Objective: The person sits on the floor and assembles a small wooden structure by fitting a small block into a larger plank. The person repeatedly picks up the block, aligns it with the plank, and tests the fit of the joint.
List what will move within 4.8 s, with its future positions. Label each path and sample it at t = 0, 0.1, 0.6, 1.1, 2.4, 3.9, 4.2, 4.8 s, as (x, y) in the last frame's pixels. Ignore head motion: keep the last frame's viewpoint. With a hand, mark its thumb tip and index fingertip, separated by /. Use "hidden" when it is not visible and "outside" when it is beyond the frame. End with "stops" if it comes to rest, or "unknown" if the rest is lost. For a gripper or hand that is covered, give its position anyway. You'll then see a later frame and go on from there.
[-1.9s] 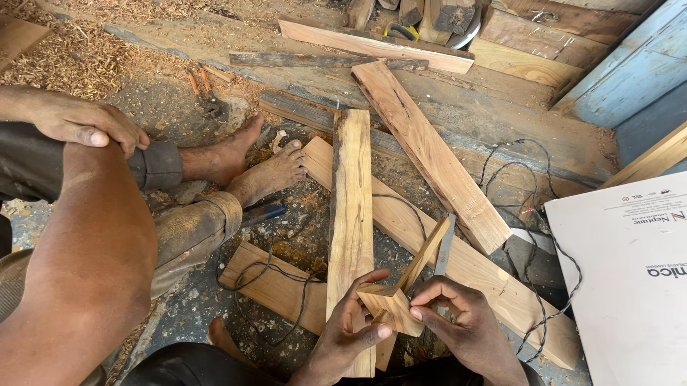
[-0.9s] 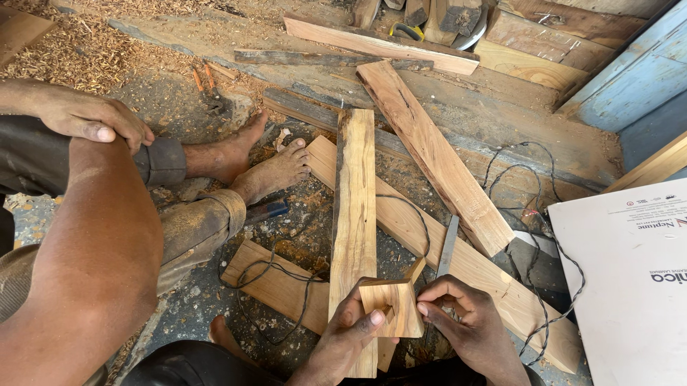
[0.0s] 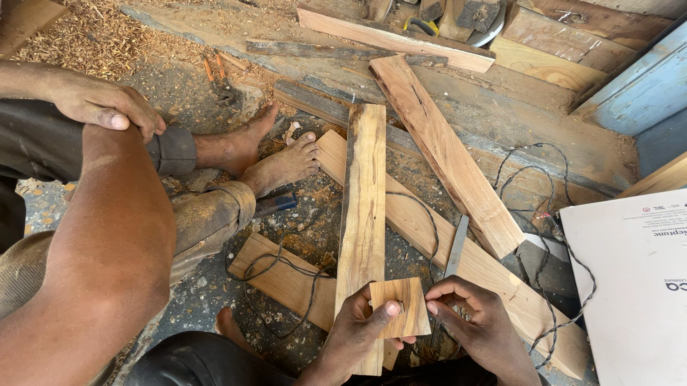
left hand: (394, 300)/(398, 294) (395, 300)/(399, 294) (398, 303)/(399, 287) (401, 314)/(396, 286) (416, 336)/(410, 299) (391, 310)/(395, 283) (386, 306)/(392, 285) (381, 305)/(392, 293)
right hand: (430, 308)/(427, 302) (431, 308)/(428, 302) (469, 285)/(417, 305) (470, 285)/(417, 313) (451, 311)/(422, 320) (445, 300)/(421, 303) (450, 302)/(440, 294) (425, 312)/(427, 306)

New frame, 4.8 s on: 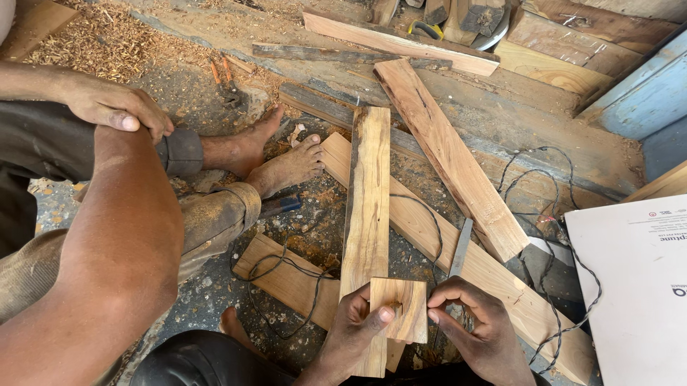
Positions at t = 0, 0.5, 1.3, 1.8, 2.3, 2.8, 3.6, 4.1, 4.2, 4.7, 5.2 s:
square wooden block with a stick through it (marking gauge): (400, 309) (396, 307) (391, 302) (408, 292) (413, 303) (411, 303) (409, 301) (398, 296) (395, 297) (394, 291) (399, 291)
left hand: (387, 306)/(398, 295) (382, 295)/(400, 303) (365, 285)/(388, 288) (376, 279)/(379, 277) (397, 303)/(394, 293) (395, 298)/(389, 297) (391, 296)/(385, 296) (383, 293)/(385, 285) (380, 289)/(382, 278) (383, 293)/(380, 272) (383, 295)/(381, 277)
right hand: (430, 314)/(432, 308) (427, 313)/(427, 306) (392, 347)/(410, 253) (416, 320)/(428, 255) (429, 319)/(425, 254) (434, 297)/(414, 260) (432, 294)/(412, 259) (404, 322)/(412, 259) (407, 324)/(417, 261) (422, 311)/(423, 303) (424, 307)/(427, 293)

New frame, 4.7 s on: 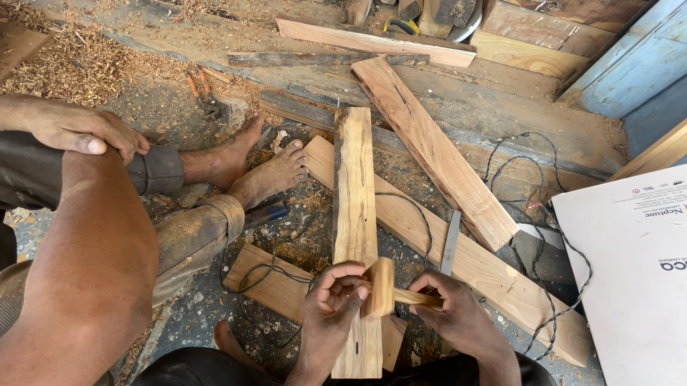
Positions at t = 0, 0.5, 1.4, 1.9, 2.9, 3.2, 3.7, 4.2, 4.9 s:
square wooden block with a stick through it (marking gauge): (380, 288) (385, 288) (385, 295) (390, 304) (390, 286) (379, 279) (392, 291) (401, 289) (388, 289)
left hand: (367, 291)/(363, 271) (368, 293)/(365, 276) (364, 300)/(367, 290) (367, 314)/(369, 293) (374, 294)/(374, 284) (363, 283)/(367, 276) (377, 294)/(380, 291) (360, 297)/(356, 286) (358, 316)/(323, 296)
right hand: (410, 306)/(410, 298) (412, 302)/(413, 288) (393, 313)/(383, 280) (387, 318)/(384, 290) (407, 290)/(397, 276) (415, 286)/(401, 273) (387, 303)/(414, 267) (385, 296)/(403, 277) (378, 310)/(396, 273)

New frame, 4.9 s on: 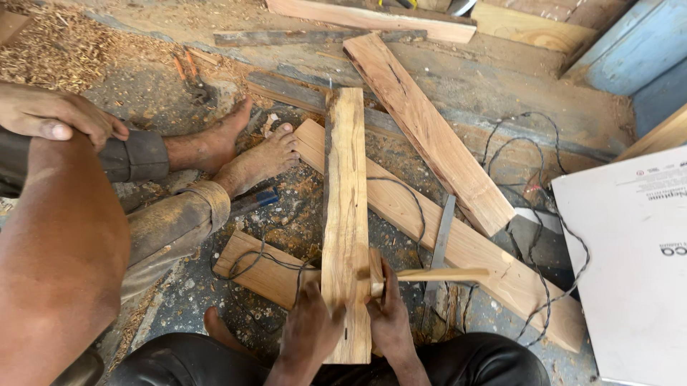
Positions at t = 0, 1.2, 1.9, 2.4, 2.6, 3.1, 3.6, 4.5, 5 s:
square wooden block with a stick through it (marking gauge): (377, 274) (394, 267) (389, 270) (389, 274) (389, 278) (387, 305) (394, 330) (396, 324) (399, 330)
left hand: (346, 301)/(311, 282) (350, 298)/(350, 302) (347, 300)/(339, 296) (341, 294)/(339, 299) stops
right hand: (367, 295)/(385, 258) (376, 315)/(391, 258) (405, 280)/(399, 277) (397, 284)/(389, 277) (397, 290)/(390, 283) (392, 316)/(392, 292) (405, 342)/(403, 317) (408, 332)/(401, 311) (409, 339)/(408, 303)

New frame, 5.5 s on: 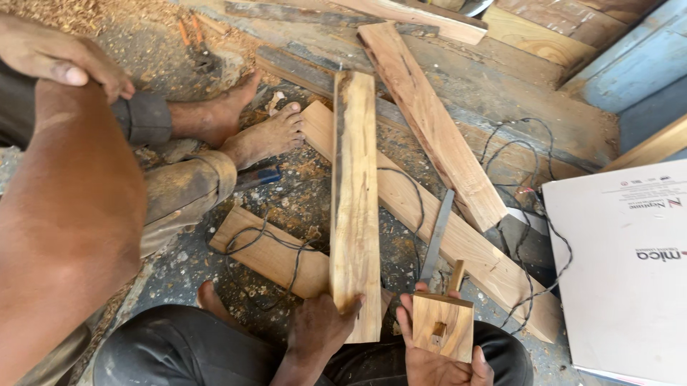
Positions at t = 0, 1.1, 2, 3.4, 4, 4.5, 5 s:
square wooden block with a stick through it (marking gauge): (442, 325) (413, 323) (422, 325) (377, 297) (389, 314) (401, 311) (394, 307)
left hand: (360, 297)/(332, 319) (406, 339)/(400, 292) (407, 346)/(402, 334) (359, 293)/(362, 288) (369, 299)/(388, 295) (385, 304)/(388, 303) (375, 297)/(383, 303)
right hand: (480, 341)/(452, 289) (444, 330)/(419, 294) (446, 332)/(418, 297) (424, 332)/(475, 303) (395, 341)/(416, 303) (410, 323)/(413, 307) (413, 323)/(415, 310)

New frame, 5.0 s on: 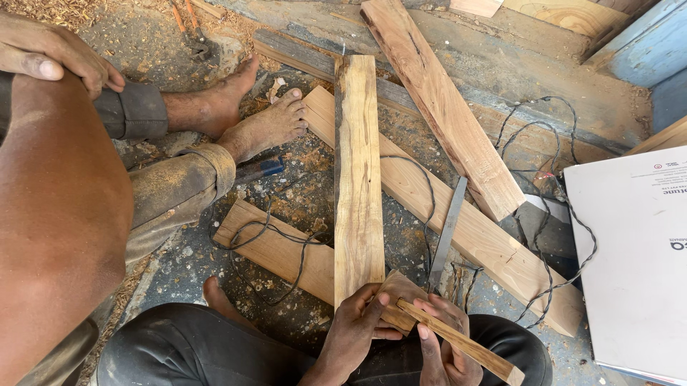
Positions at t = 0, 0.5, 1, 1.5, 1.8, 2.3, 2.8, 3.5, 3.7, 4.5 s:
square wooden block with a stick through it (marking gauge): (401, 302) (399, 297) (396, 295) (399, 297) (398, 295) (396, 293) (398, 299) (391, 285) (368, 265) (355, 265)
left hand: (382, 292)/(391, 297) (380, 291)/(387, 289) (384, 293)/(386, 284) (381, 291)/(385, 287) (382, 291)/(386, 285) (384, 295)/(384, 279) (379, 292)/(382, 288) (378, 300)/(379, 275) (355, 280)/(354, 257) (321, 260)/(356, 254)
right hand: (421, 320)/(424, 306) (425, 323)/(426, 306) (426, 329)/(427, 309) (425, 330)/(428, 314) (426, 329)/(428, 314) (423, 329)/(424, 313) (422, 324)/(425, 307) (420, 329)/(422, 314) (410, 348)/(415, 314) (377, 336)/(371, 314)

